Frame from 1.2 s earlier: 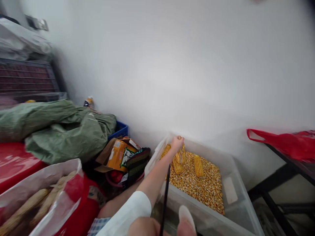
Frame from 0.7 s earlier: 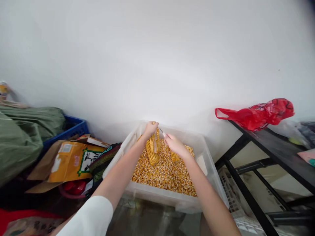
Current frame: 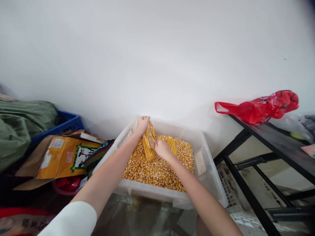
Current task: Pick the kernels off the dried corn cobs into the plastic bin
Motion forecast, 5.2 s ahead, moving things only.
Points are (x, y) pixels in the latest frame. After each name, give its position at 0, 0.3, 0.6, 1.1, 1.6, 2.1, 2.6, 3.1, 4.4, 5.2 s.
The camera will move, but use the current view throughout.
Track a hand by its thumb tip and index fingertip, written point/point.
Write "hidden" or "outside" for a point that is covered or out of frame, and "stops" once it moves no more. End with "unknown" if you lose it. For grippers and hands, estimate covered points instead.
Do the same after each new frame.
green-handled screwdriver: (155, 142) (157, 144) (157, 144) (158, 142) (156, 145) (157, 143) (159, 145) (158, 146) (155, 148) (160, 147)
left hand: (149, 118)/(151, 122) (149, 119)/(150, 122) (149, 119)/(150, 122) (149, 119)/(150, 122) (146, 118)/(147, 121) (145, 119)/(146, 121) (144, 119)/(145, 121) (143, 119)/(143, 120) stops
right hand: (154, 141)/(155, 145) (156, 143)/(156, 147) (155, 143)/(157, 147) (157, 142)/(158, 148) (156, 146)/(158, 149) (159, 144)/(161, 147) (160, 146)/(161, 149) (159, 148)/(160, 151) (157, 153)/(157, 153) (158, 148)/(160, 150)

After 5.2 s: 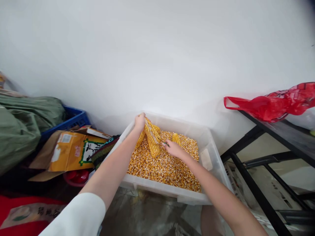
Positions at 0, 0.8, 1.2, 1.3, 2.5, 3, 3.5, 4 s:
green-handled screwdriver: (164, 143) (165, 136) (165, 137) (165, 136) (165, 140) (170, 135) (167, 138) (167, 139)
right hand: (163, 144)/(165, 146) (165, 134)/(162, 138) (163, 134)/(161, 137) (163, 133)/(161, 137) (163, 137)/(161, 140) (171, 131)/(167, 136) (168, 134)/(165, 138) (169, 133)/(164, 139)

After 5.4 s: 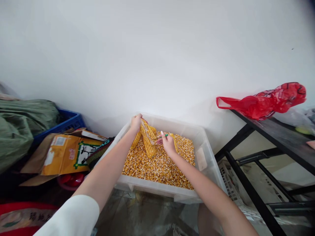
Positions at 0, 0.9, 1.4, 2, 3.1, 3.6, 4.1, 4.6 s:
partly shelled yellow corn cob: (148, 131) (148, 131) (148, 131) (150, 133) (149, 132) (149, 131) (153, 134) (154, 134)
green-handled screwdriver: (163, 136) (163, 135) (160, 134) (157, 134) (156, 139) (154, 142) (160, 133) (161, 133)
left hand: (142, 116)/(143, 117) (144, 115)/(145, 117) (146, 114)/(147, 117) (154, 116)/(154, 121) (150, 114)/(151, 119) (149, 114)/(150, 118) (159, 120)/(158, 125) (160, 121)/(160, 126)
right hand: (163, 133)/(160, 137) (163, 131)/(159, 135) (158, 133)/(156, 132) (156, 136)/(155, 137) (155, 142)/(155, 143) (152, 141)/(152, 147) (151, 139)/(155, 132) (152, 138)/(156, 135)

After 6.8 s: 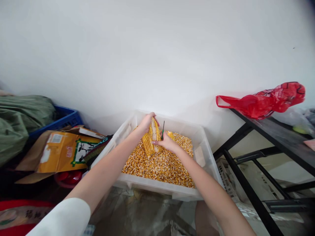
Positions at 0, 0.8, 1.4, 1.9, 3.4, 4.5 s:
partly shelled yellow corn cob: (156, 133) (154, 133) (152, 132) (152, 131) (149, 129) (142, 134)
right hand: (153, 143)/(156, 133) (152, 143)/(156, 134) (152, 142)/(156, 136) (153, 144)/(155, 137) (150, 145)/(155, 135) (157, 136)/(158, 141)

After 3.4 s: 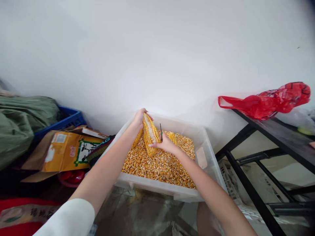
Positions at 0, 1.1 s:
partly shelled yellow corn cob: (151, 129) (144, 134)
left hand: (148, 112)/(149, 114) (152, 119)/(151, 123)
right hand: (151, 146)/(156, 135) (159, 136)/(160, 141)

